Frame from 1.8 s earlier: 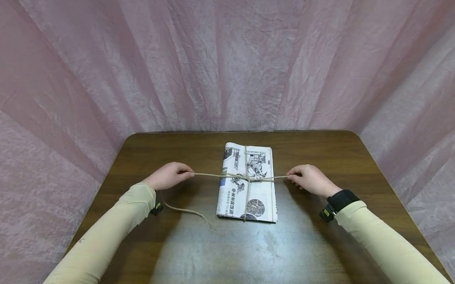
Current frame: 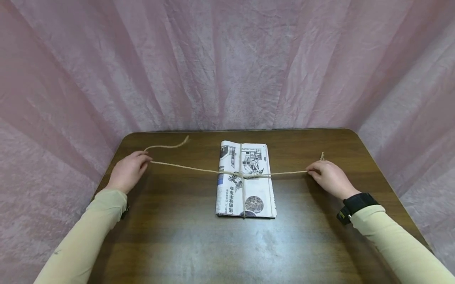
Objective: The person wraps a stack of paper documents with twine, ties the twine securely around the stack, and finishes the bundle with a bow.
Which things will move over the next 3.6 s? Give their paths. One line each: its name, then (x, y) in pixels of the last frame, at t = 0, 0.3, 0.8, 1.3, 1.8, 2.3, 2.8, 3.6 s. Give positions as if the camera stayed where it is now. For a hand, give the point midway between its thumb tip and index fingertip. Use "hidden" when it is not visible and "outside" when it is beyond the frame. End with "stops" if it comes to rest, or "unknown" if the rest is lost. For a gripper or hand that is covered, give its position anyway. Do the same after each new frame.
left hand: (149, 161) (155, 172) (174, 169) (204, 180) (206, 168) (207, 170) (205, 171) (217, 149)
right hand: (304, 171) (303, 175) (299, 170) (277, 177) (274, 165) (272, 164) (277, 168) (279, 150)

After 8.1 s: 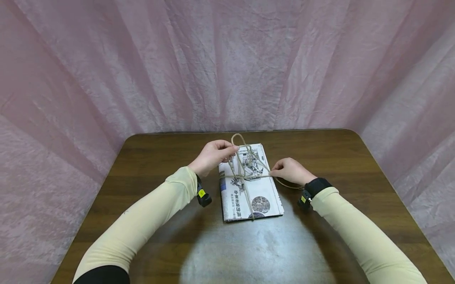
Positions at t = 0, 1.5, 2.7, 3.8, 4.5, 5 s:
left hand: (235, 149) (237, 149) (237, 149) (235, 149) (232, 156) (230, 158)
right hand: (269, 173) (269, 175) (246, 175) (272, 161) (242, 168) (234, 164)

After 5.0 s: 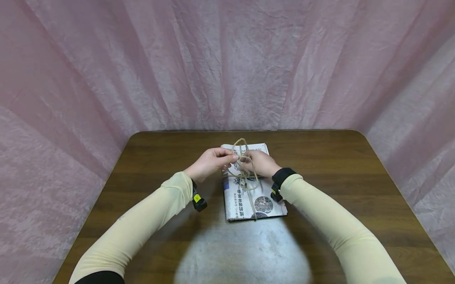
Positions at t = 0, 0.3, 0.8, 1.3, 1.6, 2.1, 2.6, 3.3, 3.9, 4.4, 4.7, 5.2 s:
left hand: (235, 157) (234, 158) (234, 155) (232, 154) (234, 155) (236, 155) (236, 154) (226, 149) (206, 155) (197, 164) (194, 168) (193, 170)
right hand: (237, 163) (238, 164) (274, 139) (318, 143) (319, 156) (288, 161) (260, 171) (284, 166) (298, 171) (310, 174) stops

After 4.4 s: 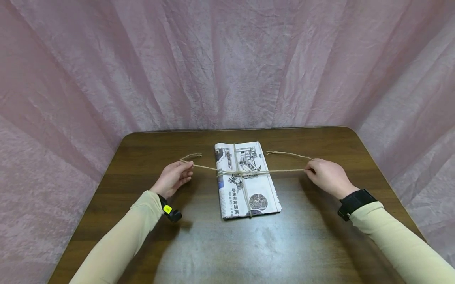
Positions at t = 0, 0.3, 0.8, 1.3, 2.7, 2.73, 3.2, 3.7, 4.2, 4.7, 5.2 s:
left hand: (191, 164) (188, 168) (187, 170) (186, 170) (174, 163) (179, 165) (205, 190) unknown

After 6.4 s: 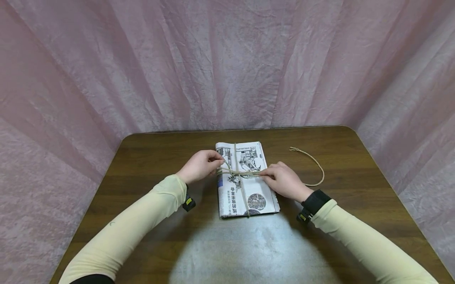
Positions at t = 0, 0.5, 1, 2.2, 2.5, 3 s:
right hand: (257, 176) (254, 182) (253, 183) (321, 170) (321, 165) (295, 133)

